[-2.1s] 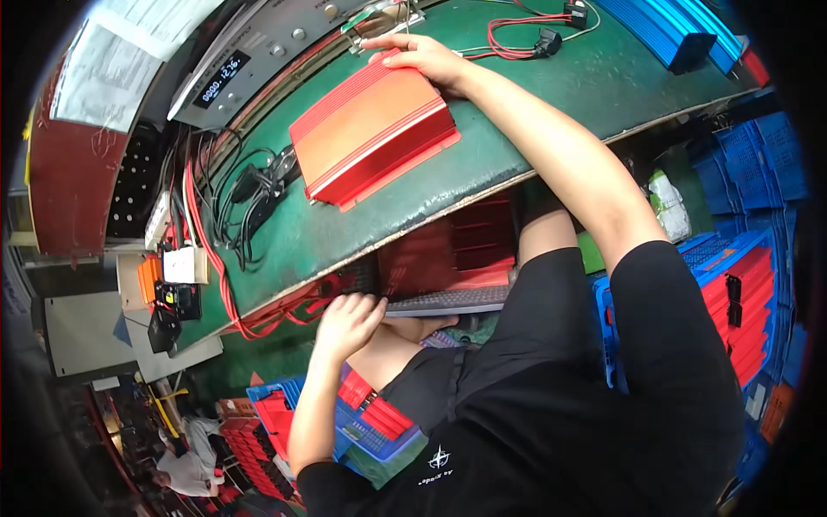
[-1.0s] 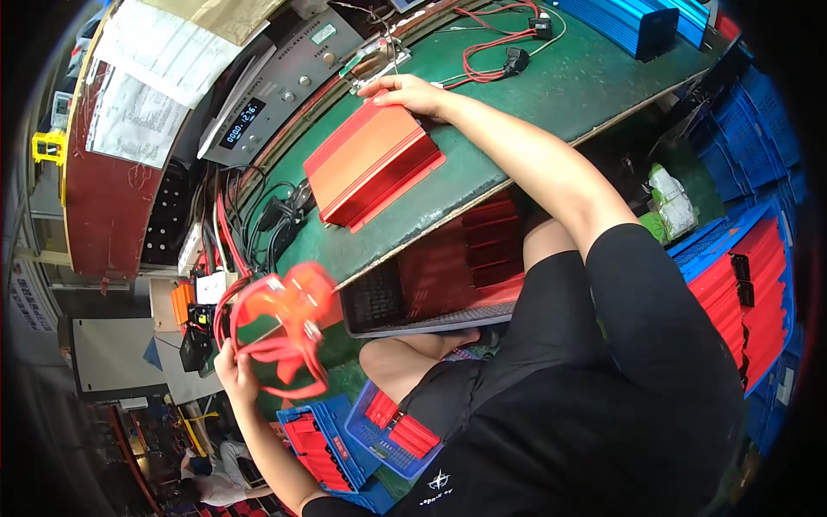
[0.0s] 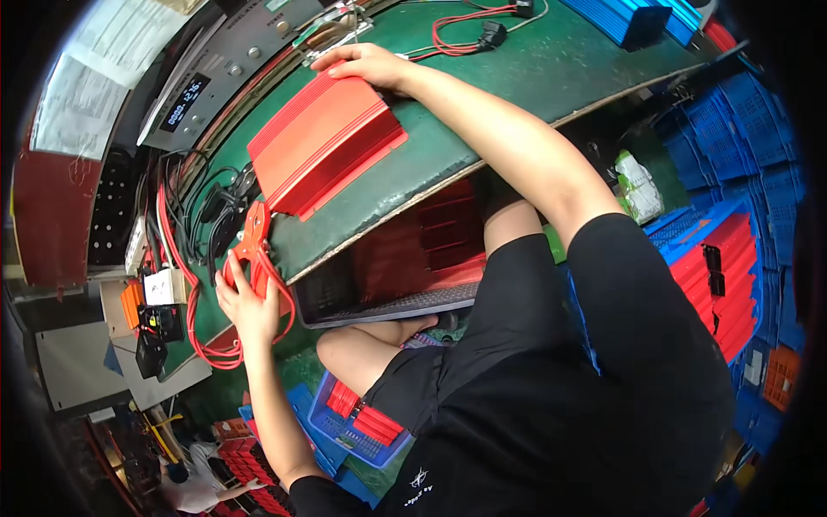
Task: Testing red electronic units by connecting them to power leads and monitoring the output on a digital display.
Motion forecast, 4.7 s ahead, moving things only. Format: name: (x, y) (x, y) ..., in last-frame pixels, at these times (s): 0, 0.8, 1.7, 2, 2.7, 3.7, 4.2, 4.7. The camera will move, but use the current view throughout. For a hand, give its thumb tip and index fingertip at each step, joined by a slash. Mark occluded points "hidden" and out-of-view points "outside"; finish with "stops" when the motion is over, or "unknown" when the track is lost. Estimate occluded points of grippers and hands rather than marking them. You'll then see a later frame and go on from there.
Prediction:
red spring clamp with red cable: (252, 246) (259, 247) (235, 247) stops
white two-pin plug with thin cord: (402, 58) (402, 58) (377, 71) (377, 88) (386, 83) stops
left hand: (270, 281)/(227, 253) (265, 281)/(233, 244) (327, 105)/(322, 71) (344, 76)/(346, 84) (354, 58)/(352, 73) (359, 59)/(352, 76) stops
right hand: (327, 75)/(312, 69) (326, 75)/(307, 73) (389, 82)/(388, 67) (383, 102)/(383, 87) (397, 97)/(391, 80) (398, 98)/(387, 82) (401, 103)/(396, 89) (399, 103)/(396, 86)

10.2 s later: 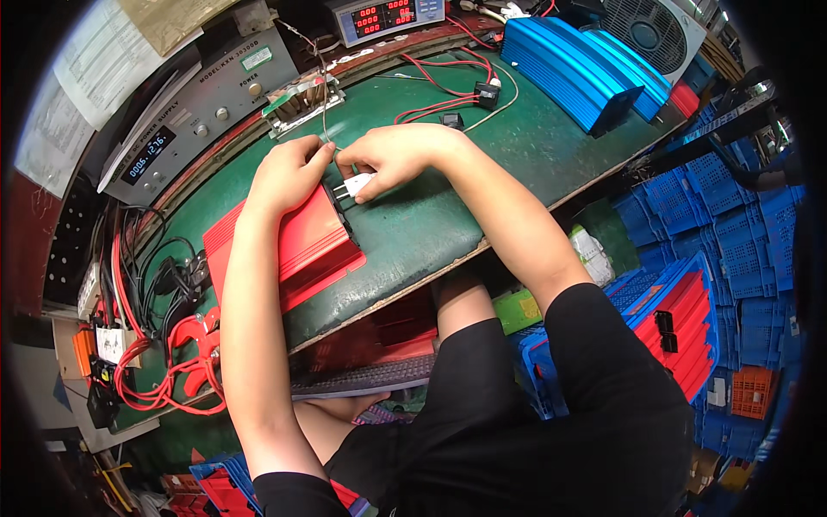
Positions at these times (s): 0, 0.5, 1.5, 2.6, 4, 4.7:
white two-pin plug with thin cord: (357, 185) (363, 184) (353, 214) (351, 217) (359, 216) (348, 170)
left hand: (333, 145)/(320, 159) (333, 145)/(317, 162) (325, 148)/(307, 167) (330, 150)/(310, 166) (336, 145)/(321, 162) (336, 198)/(324, 163)
right hand: (364, 203)/(359, 178) (369, 202)/(366, 181) (361, 225)/(377, 220) (361, 239)/(383, 230) (348, 219)/(376, 228) (342, 177)/(363, 174)

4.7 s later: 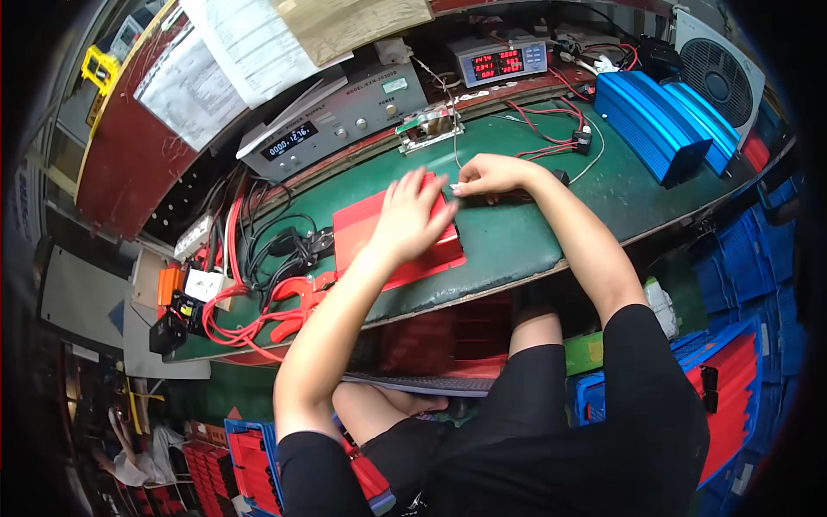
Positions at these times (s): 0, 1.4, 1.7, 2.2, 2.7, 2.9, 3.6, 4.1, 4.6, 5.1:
red spring clamp with red cable: (304, 297) (307, 300) (315, 298) (313, 299) (308, 311) (309, 311) (319, 303) stops
white two-pin plug with thin cord: (457, 190) (441, 189) (442, 185) (446, 180) (443, 178) (443, 179) hidden hidden hidden hidden
left hand: (446, 210)/(438, 180) (303, 329)/(274, 285) (310, 332)/(283, 287) (313, 329)/(284, 290) (298, 336)/(275, 305) (290, 333)/(275, 307) (318, 319)/(310, 292) stops
right hand: (451, 195)/(469, 196) (440, 192)/(460, 195) (441, 188)/(461, 194) (443, 181)/(459, 193) stops

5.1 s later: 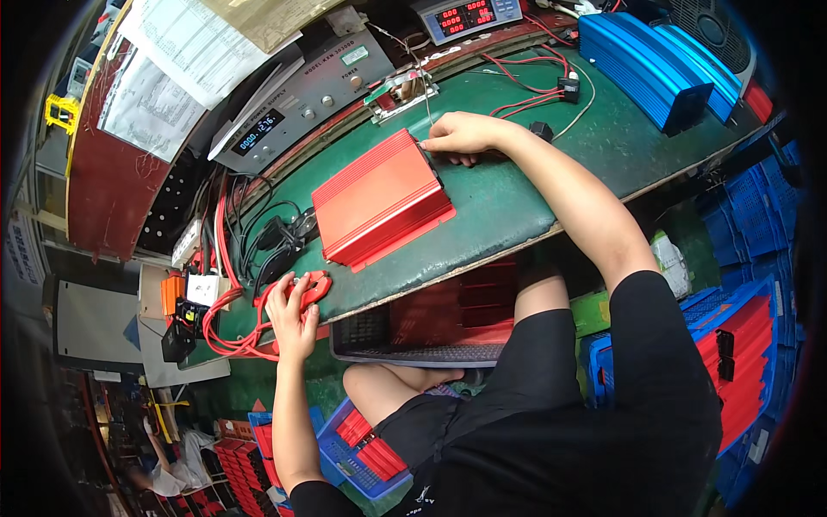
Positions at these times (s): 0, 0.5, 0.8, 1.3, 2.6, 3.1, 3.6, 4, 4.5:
red spring clamp with red cable: (309, 290) (309, 289) (309, 289) hidden (302, 305) stops

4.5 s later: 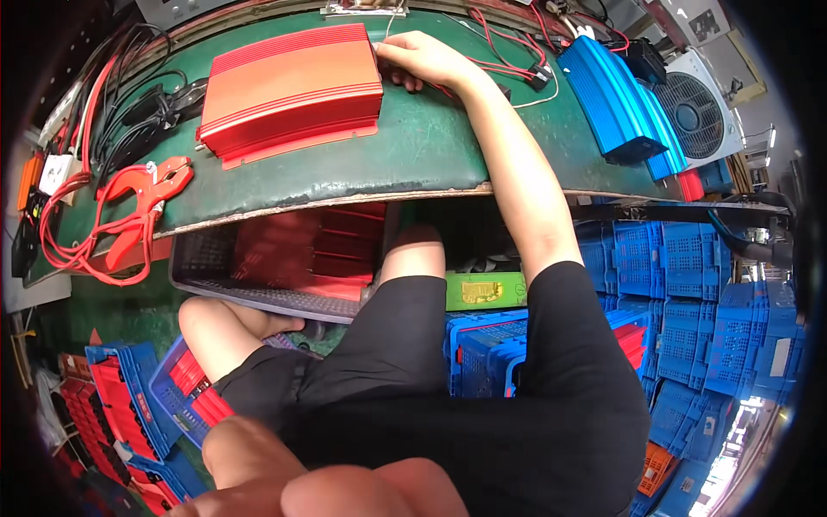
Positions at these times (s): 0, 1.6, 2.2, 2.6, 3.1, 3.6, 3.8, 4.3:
left hand: outside/(276, 510) outside unknown

